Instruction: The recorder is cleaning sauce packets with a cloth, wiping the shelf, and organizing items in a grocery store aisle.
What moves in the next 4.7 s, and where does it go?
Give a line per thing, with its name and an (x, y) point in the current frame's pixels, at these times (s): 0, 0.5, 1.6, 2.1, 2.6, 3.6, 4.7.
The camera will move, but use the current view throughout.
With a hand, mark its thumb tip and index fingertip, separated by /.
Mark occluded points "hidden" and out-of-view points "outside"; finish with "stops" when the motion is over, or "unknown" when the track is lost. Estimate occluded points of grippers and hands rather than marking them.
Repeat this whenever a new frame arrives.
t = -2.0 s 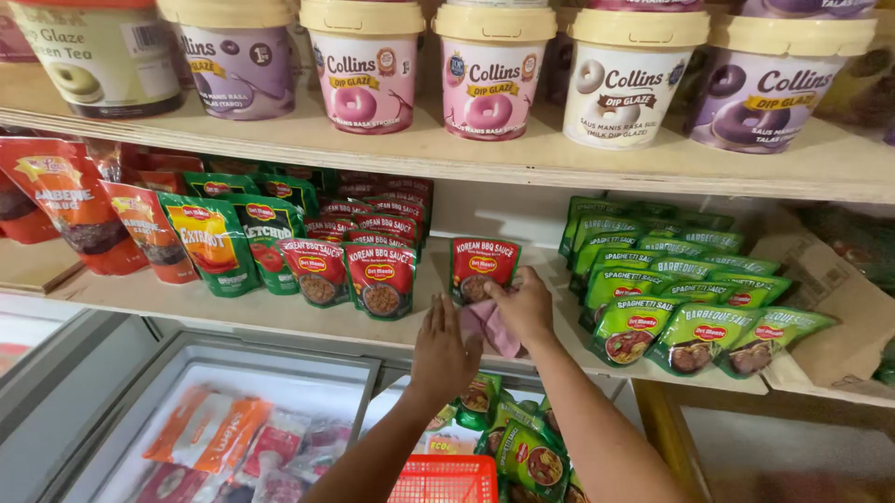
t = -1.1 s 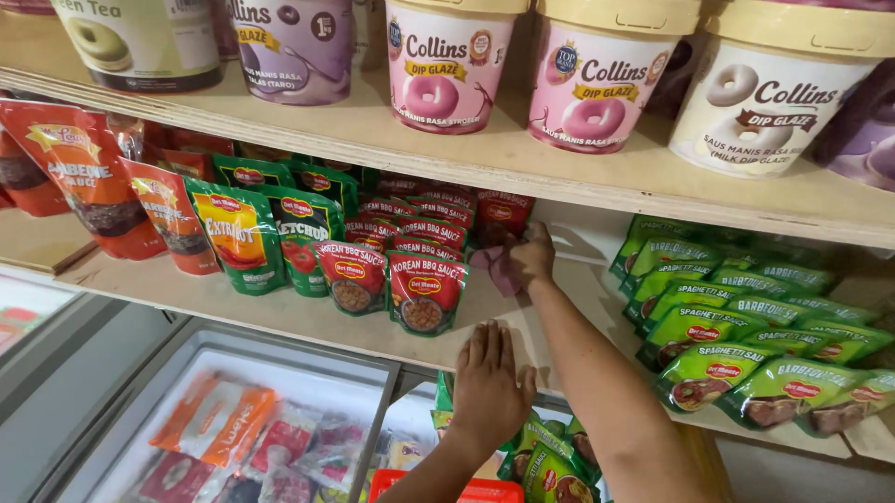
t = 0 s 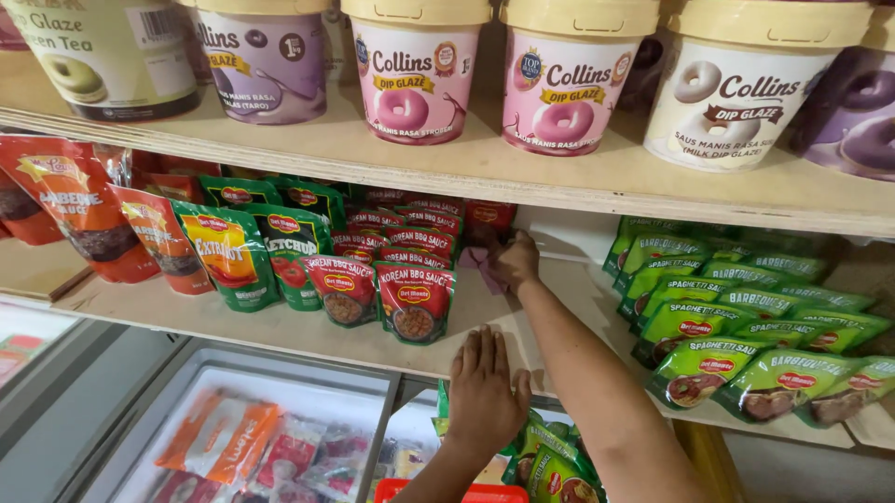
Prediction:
pink cloth: (484, 264) (496, 282) outside outside outside outside hidden
left hand: (523, 374)/(493, 333) (522, 371)/(493, 330) outside/(464, 499) outside (466, 476)/(474, 486) (441, 482)/(478, 492) (460, 471)/(489, 480)
right hand: (483, 236)/(503, 233) (501, 259)/(521, 235) outside outside outside outside outside

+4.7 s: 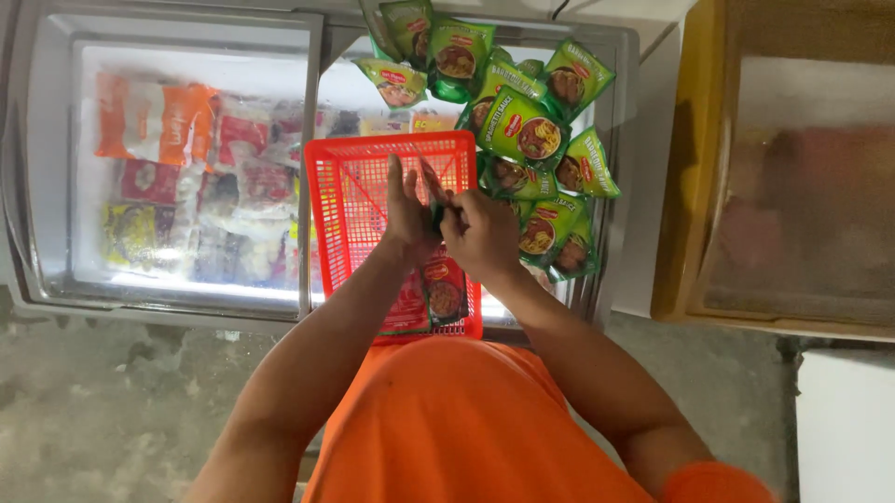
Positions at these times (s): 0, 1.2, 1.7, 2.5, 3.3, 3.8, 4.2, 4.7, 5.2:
pink cloth: hidden (460, 269) (484, 271) (470, 144) (437, 9) outside outside outside outside
red Korean BBQ sauce pouch: (434, 196) (436, 191) (448, 188) outside outside outside outside outside outside
left hand: (391, 158)/(426, 166) (394, 152)/(431, 165) (412, 148)/(448, 159) outside outside outside outside outside outside
right hand: (446, 210)/(455, 207) (456, 238)/(456, 219) (484, 204)/(472, 212) (495, 73)/(502, 44) outside outside outside outside outside

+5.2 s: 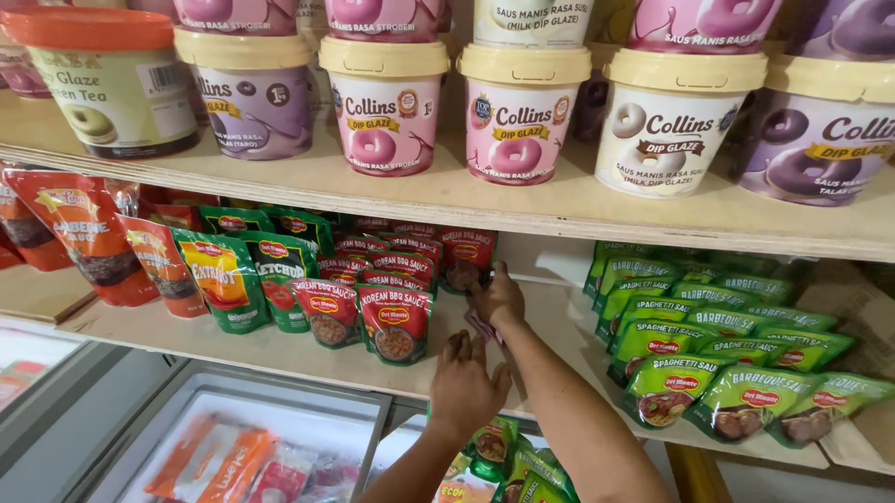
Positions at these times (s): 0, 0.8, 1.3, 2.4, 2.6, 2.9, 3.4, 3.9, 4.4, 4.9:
pink cloth: (481, 324) (479, 325) (479, 325) outside outside outside outside outside outside outside
left hand: (505, 369)/(475, 335) (507, 370)/(477, 336) (506, 367)/(474, 335) outside outside outside outside outside outside outside
right hand: (466, 280)/(493, 266) (463, 282)/(481, 274) (478, 295)/(506, 268) outside outside outside outside outside outside outside

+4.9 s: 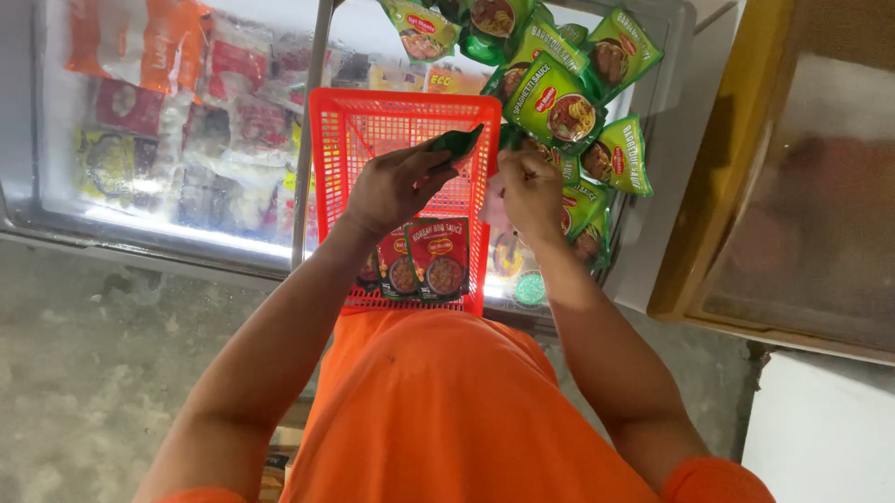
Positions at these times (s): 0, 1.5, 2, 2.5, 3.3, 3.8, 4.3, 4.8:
pink cloth: (495, 204) (477, 229) (470, 238) (517, 251) (480, 214) (487, 200) (538, 119) outside
red Korean BBQ sauce pouch: (450, 148) (448, 211) (445, 210) (471, 202) (460, 168) (466, 167) (495, 54) outside
left hand: (451, 177)/(444, 156) (439, 201)/(422, 189) (432, 184)/(434, 175) (394, 132)/(467, 132) (411, 158)/(433, 173) (431, 157)/(453, 165) (476, 109)/(484, 60) outside
right hand: (505, 158)/(500, 163) (472, 213)/(478, 210) (464, 210)/(467, 219) (491, 192)/(492, 214) (508, 158)/(511, 160) (519, 147)/(511, 155) (573, 50)/(571, 61) outside

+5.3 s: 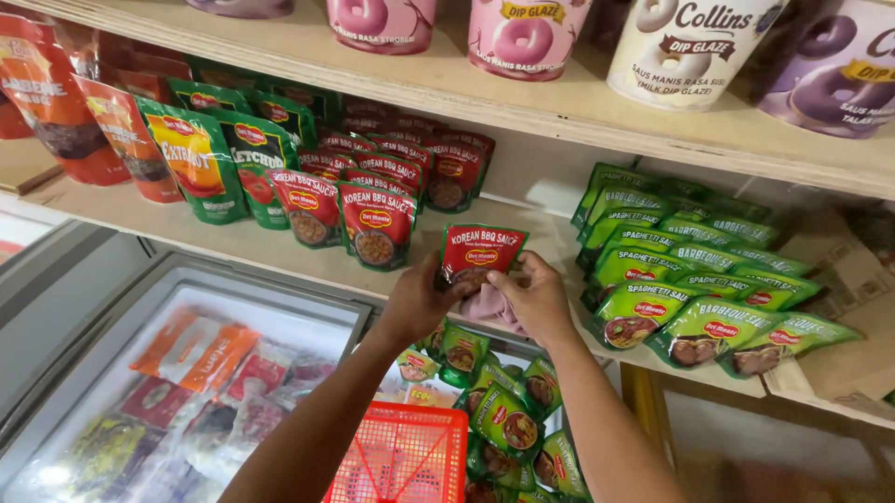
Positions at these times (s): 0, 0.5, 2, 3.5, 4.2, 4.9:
pink cloth: (491, 303) (479, 268) (448, 247) (461, 279) (454, 461) hidden
red Korean BBQ sauce pouch: (481, 260) (475, 222) (451, 192) (449, 186) hidden hidden
left hand: (471, 288)/(452, 258) (456, 312)/(436, 271) (458, 309)/(441, 275) (460, 316)/(443, 272) (432, 458)/(427, 448) outside/(426, 491)
right hand: (492, 275)/(498, 268) (487, 235)/(496, 228) (440, 212)/(462, 204) (487, 261)/(476, 249) (441, 454)/(443, 454) (445, 499)/(448, 493)

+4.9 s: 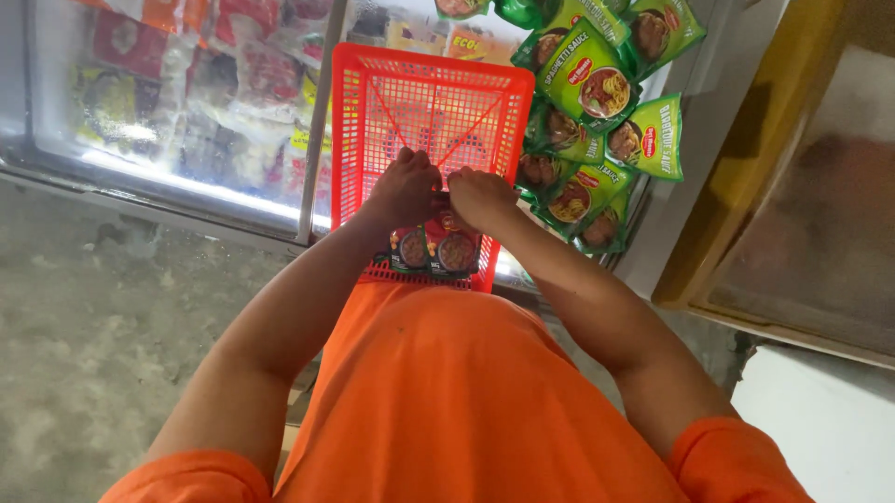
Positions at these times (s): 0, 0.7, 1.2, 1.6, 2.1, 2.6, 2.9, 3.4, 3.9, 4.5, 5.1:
pink cloth: hidden hidden (460, 166) (454, 156) (478, 192) (505, 188) (515, 184) (502, 133) (467, 71) hidden hidden
red Korean BBQ sauce pouch: (453, 239) (452, 143) (433, 148) (435, 136) (468, 124) (447, 122) (470, 167) (468, 152) (462, 137) (486, 131) (496, 51)
left hand: (444, 208)/(434, 187) (444, 110)/(462, 137) (427, 126)/(442, 130) (416, 94)/(441, 129) (434, 94)/(470, 99) (437, 95)/(466, 107) (469, 144)/(485, 144) (459, 131)/(480, 144) (454, 101)/(482, 126) (463, 96)/(476, 103) outside
right hand: (457, 194)/(460, 189) (467, 114)/(454, 102) (459, 175)/(458, 158) (444, 161)/(460, 160) (480, 146)/(480, 145) (509, 127)/(488, 147) (492, 120)/(485, 126) (507, 102)/(510, 85) (465, 133)/(463, 98) (527, 114)/(483, 103) (535, 95)/(519, 109)

